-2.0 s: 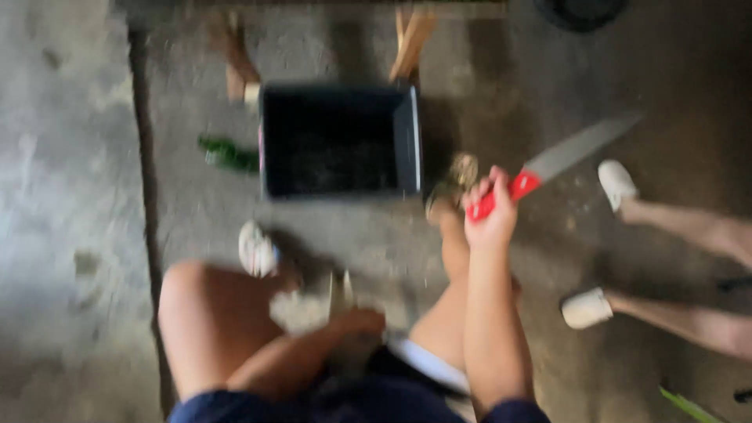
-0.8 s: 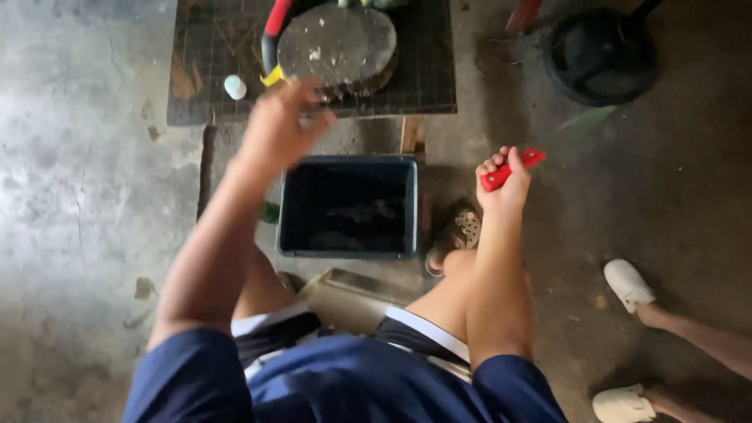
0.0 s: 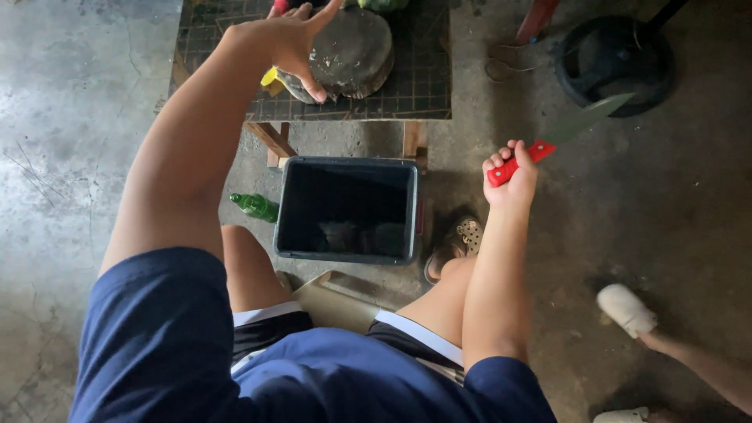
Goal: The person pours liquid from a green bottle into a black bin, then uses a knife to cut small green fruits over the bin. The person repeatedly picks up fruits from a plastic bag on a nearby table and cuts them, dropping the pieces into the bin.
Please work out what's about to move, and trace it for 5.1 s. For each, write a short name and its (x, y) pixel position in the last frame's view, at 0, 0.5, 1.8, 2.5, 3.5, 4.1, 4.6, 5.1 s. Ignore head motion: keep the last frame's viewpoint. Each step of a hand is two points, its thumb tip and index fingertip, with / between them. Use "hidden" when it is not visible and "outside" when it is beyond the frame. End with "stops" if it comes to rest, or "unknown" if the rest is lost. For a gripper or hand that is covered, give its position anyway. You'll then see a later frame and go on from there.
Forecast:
red-handled kitchen knife: (559, 139) (537, 127) (539, 137) (530, 132) (510, 84) (451, 152) (448, 175) (444, 173)
round wooden chopping block: (338, 53) (342, 61) (318, 71) (305, 49) stops
plastic bag of green fruits: (385, 5) hidden hidden hidden outside (411, 70) (409, 72) (416, 71)
left hand: (323, 101)/(337, 0) (344, 113)/(338, 12) (271, 94)/(279, 92) (252, 73)/(257, 61) outside (376, 53)/(387, 47) (389, 58)/(393, 57) (404, 61)/(403, 67)
right hand: (517, 142)/(512, 145) (501, 130)/(495, 133) (502, 140)/(497, 143) (495, 136)/(488, 140) (492, 125)/(473, 127) (435, 205)/(439, 189) (439, 233)/(443, 210) (441, 233)/(446, 207)

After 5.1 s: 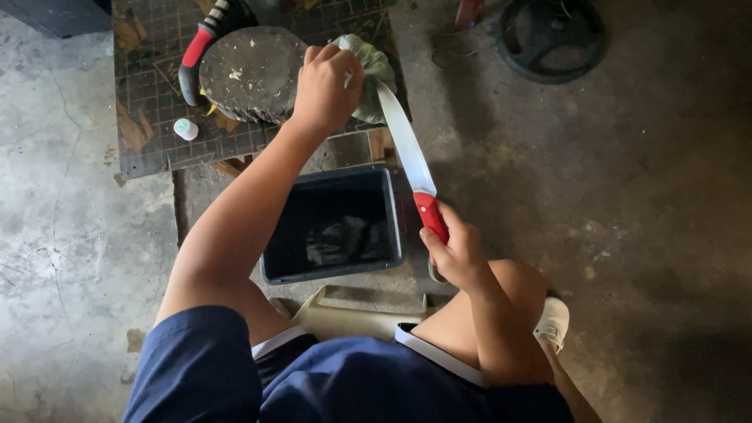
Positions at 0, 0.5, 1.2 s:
red-handled kitchen knife: (416, 172) (394, 161) (409, 171)
left hand: (355, 70)/(354, 75) (343, 75)/(349, 77) (339, 79)/(346, 79)
right hand: (425, 229)/(425, 203) (402, 213)/(405, 200) (423, 229)/(423, 226)

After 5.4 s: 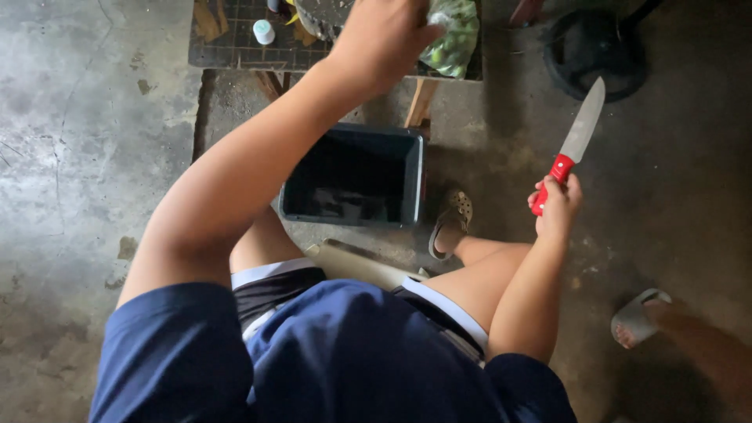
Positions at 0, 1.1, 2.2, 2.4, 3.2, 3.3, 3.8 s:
red-handled kitchen knife: (571, 148) (394, 185) (343, 187) stops
left hand: (422, 41)/(392, 46) (339, 184)/(338, 172) (335, 170)/(335, 171) (334, 167)/(337, 172) (320, 164)/(317, 169) (317, 161)/(316, 165) (317, 159)/(319, 163)
right hand: (547, 176)/(552, 173) (392, 214)/(400, 202) (369, 214)/(377, 204) (368, 214)/(377, 205) (357, 211)/(365, 200) stops

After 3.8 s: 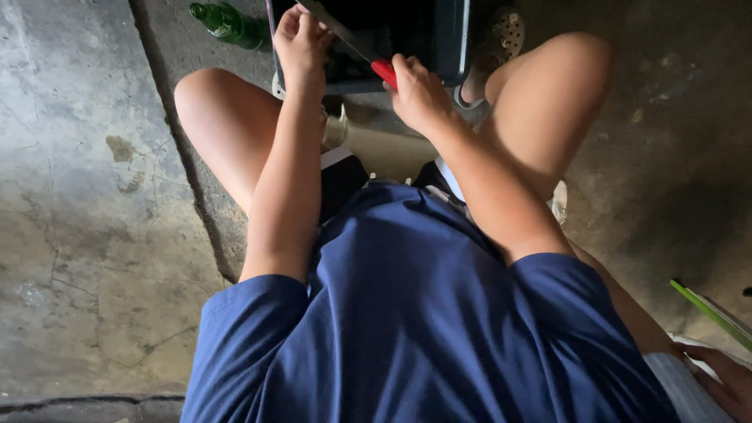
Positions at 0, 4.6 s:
red-handled kitchen knife: (353, 45) (462, 6)
left hand: (310, 8)/(314, 13) (347, 17)/(342, 20)
right hand: (385, 86)/(394, 67) (452, 1)/(464, 2)

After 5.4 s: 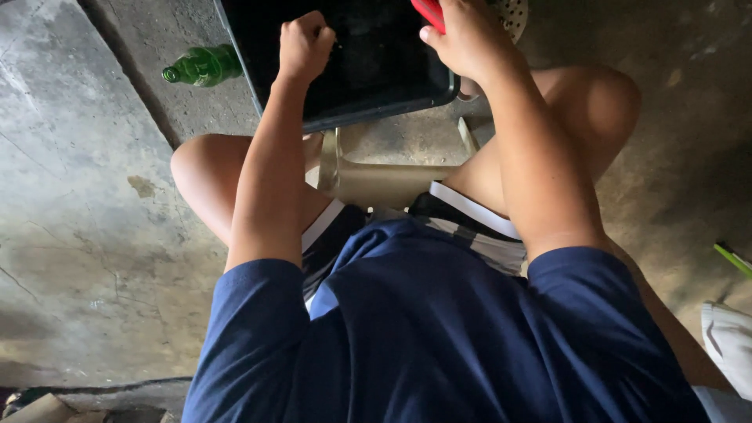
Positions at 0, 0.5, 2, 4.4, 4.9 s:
red-handled kitchen knife: (425, 9) outside outside outside outside
left hand: (322, 31)/(314, 42) (322, 13)/(318, 23) (325, 28)/(322, 36) unknown
right hand: (423, 32)/(434, 3) (422, 31)/(439, 17) (428, 32)/(441, 12) (434, 47)/(447, 19) (437, 43)/(449, 18)

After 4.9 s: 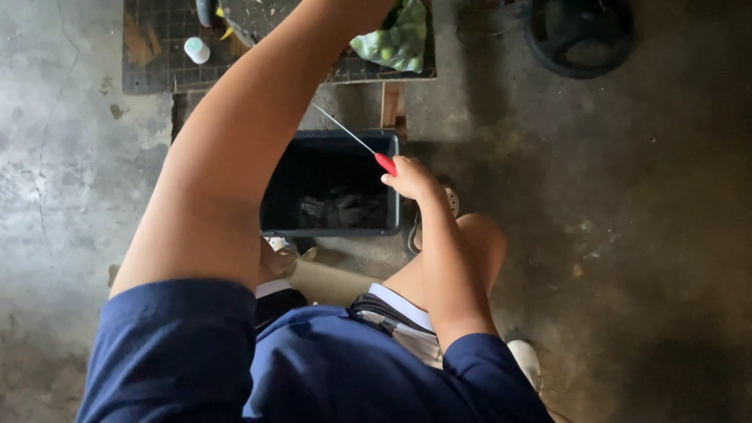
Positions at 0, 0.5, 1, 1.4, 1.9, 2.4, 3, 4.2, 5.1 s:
red-handled kitchen knife: (358, 141) (363, 141) (370, 147) (387, 175) (329, 161) (319, 173) (312, 175) (295, 161) (341, 153)
small green citrus fruit: hidden hidden (301, 198) (296, 160) (282, 151) (283, 152) (280, 154) (284, 172) (293, 173)
right hand: (382, 178)/(392, 171) (386, 179)/(396, 176) (391, 186)/(402, 182) (379, 186)/(393, 183) (352, 184)/(359, 178) (356, 186)/(359, 178) (352, 188)/(355, 181) (330, 186)/(333, 174) (371, 186)/(378, 177)

